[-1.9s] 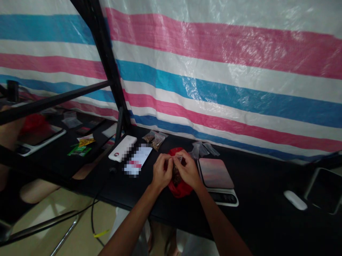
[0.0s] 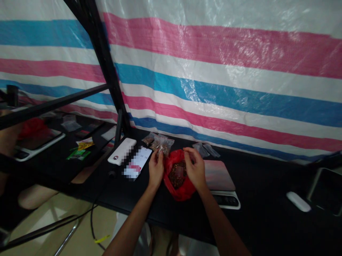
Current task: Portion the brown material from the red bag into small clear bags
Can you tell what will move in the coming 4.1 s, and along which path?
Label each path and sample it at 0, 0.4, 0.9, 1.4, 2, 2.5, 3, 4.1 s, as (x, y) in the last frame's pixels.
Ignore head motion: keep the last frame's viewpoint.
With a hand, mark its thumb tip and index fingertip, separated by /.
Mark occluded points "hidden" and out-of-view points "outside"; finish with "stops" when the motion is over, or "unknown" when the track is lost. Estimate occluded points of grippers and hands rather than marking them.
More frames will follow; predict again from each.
small clear zip bag: (198, 148) (198, 149) (192, 143) (176, 151) (176, 158) (173, 157) stops
left hand: (161, 151)/(162, 149) (169, 158)/(169, 154) (172, 161)/(173, 159) (172, 160)/(174, 163) (174, 163)/(174, 151) (165, 161)/(164, 148) (167, 156)/(162, 149) (164, 154)/(164, 159)
right hand: (186, 153)/(182, 150) (195, 155)/(191, 150) (194, 150)/(192, 143) (177, 159)/(175, 152) (182, 155)/(181, 153) (181, 156)/(177, 153) (177, 159)/(174, 157) (178, 156)/(175, 157)

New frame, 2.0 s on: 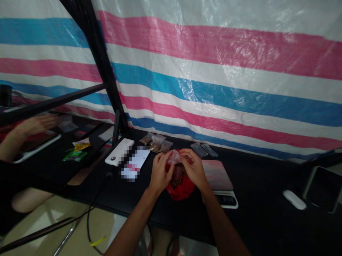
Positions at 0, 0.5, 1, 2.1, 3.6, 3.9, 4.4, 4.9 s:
small clear zip bag: (174, 158) (171, 157) (170, 157) (168, 157) (153, 178) (162, 198) (160, 191) (155, 185)
left hand: (172, 163)/(172, 152) (164, 162)/(162, 149) (165, 156)/(160, 149) (162, 154)/(163, 159) (156, 174)/(154, 170) (170, 193)/(163, 194) (170, 185)/(163, 186) (166, 182)/(161, 181)
right hand: (180, 155)/(179, 153) (179, 156)/(175, 153) (175, 159)/(172, 158) (176, 157)/(173, 157) (180, 172)/(171, 171) (180, 176)/(169, 175) (184, 179)/(170, 174) (174, 176)/(164, 167)

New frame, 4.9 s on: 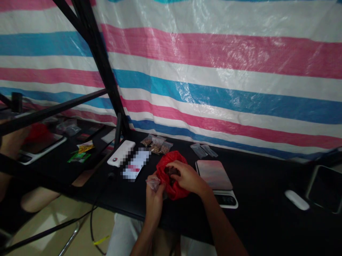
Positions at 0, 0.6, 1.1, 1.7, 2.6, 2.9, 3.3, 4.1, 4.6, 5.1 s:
small clear zip bag: (154, 184) (153, 176) (162, 174) (159, 173) (161, 174) (160, 175) (159, 174) (161, 170) (157, 169) (157, 168)
small clear plastic scoop cup: (172, 171) (174, 168) (169, 171) (164, 172) (164, 172) (164, 173) (166, 168) (177, 168) (173, 168) (173, 171)
left hand: (165, 182)/(160, 181) (158, 173)/(156, 169) (163, 177)/(164, 166) (164, 175)/(161, 164) (165, 175)/(163, 165) (165, 175)/(163, 167) (164, 173)/(161, 168) (163, 172)/(162, 167) (164, 165)/(160, 165) (164, 165)/(161, 165)
right hand: (173, 176)/(164, 167) (177, 169)/(171, 159) (168, 177)/(164, 164) (169, 176)/(161, 169) (168, 174)/(162, 168) (168, 176)/(162, 170) (171, 170)/(167, 165) (182, 169)/(176, 165) (179, 173)/(175, 168) (176, 173)/(170, 168)

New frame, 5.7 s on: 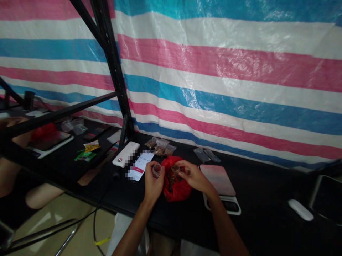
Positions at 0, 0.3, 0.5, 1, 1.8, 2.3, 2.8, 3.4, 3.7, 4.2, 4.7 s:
small clear zip bag: (157, 171) (163, 173) (164, 173) (164, 173) (165, 194) (160, 190) (158, 191) (158, 191) (151, 184) (164, 175) (163, 175)
small clear plastic scoop cup: (176, 169) (169, 169) (168, 171) (169, 169) (177, 177) (173, 179) (172, 177) (175, 173) (175, 172) (171, 172) (168, 173)
left hand: (163, 166)/(159, 165) (167, 171)/(166, 166) (167, 173)/(167, 165) (171, 171)/(169, 169) (172, 190)/(165, 189) (167, 186)/(158, 185) (169, 187)/(162, 185) (167, 188)/(164, 183) (159, 178)/(156, 175) (167, 174)/(168, 171) (168, 175)/(168, 169)
right hand: (179, 174)/(174, 166) (175, 174)/(170, 166) (174, 173)/(165, 168) (174, 170)/(169, 165) (181, 180)/(174, 177) (178, 183)/(172, 177) (179, 181)/(169, 176) (181, 178)/(173, 173) (180, 175)/(174, 170) (174, 177)/(170, 170) (172, 177)/(167, 172)

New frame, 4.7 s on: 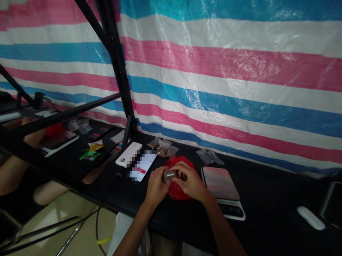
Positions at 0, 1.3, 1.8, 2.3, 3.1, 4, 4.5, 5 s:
small clear zip bag: (166, 176) (173, 178) (179, 164) (177, 161) (179, 164) (178, 162) (176, 159) (178, 165)
small clear plastic scoop cup: (170, 174) (182, 174) (188, 167) (188, 170) (186, 163) (186, 162) (188, 168) (188, 169)
left hand: (170, 177)/(170, 170) (173, 179)/(176, 176) (180, 169)/(183, 168) (180, 165)/(180, 162) (184, 165)/(186, 161) (184, 164)/(183, 161) (179, 161)/(179, 154) (175, 165)/(183, 163)
right hand: (174, 178)/(170, 173) (187, 171)/(179, 168) (192, 169)/(186, 164) (193, 174)/(185, 167) (189, 167)/(184, 158) (190, 166)/(186, 157) (188, 169)/(183, 160) (190, 171)/(186, 167)

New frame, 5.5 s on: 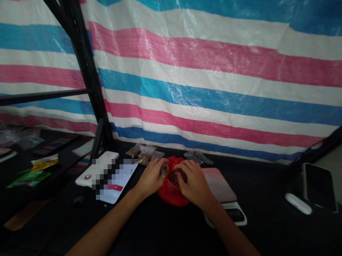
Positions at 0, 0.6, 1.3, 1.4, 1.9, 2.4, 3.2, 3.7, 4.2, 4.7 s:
small clear zip bag: (164, 170) (161, 167) (163, 165) (163, 167) (173, 167) (211, 169) (211, 177) stops
left hand: (163, 171)/(170, 164) (167, 165)/(167, 160) (168, 168)/(165, 153) (168, 170)/(166, 153) (176, 176)/(171, 155) (167, 166)/(169, 155) (166, 164)/(171, 163) (165, 163)/(170, 163) stops
right hand: (179, 173)/(174, 171) (172, 191)/(168, 192) (173, 174)/(169, 171) (170, 178)/(169, 172) (184, 162)/(186, 158) (209, 162)/(203, 157) (208, 180)/(205, 165) (210, 191)/(206, 170) (211, 190)/(206, 172) (210, 187)/(205, 172)

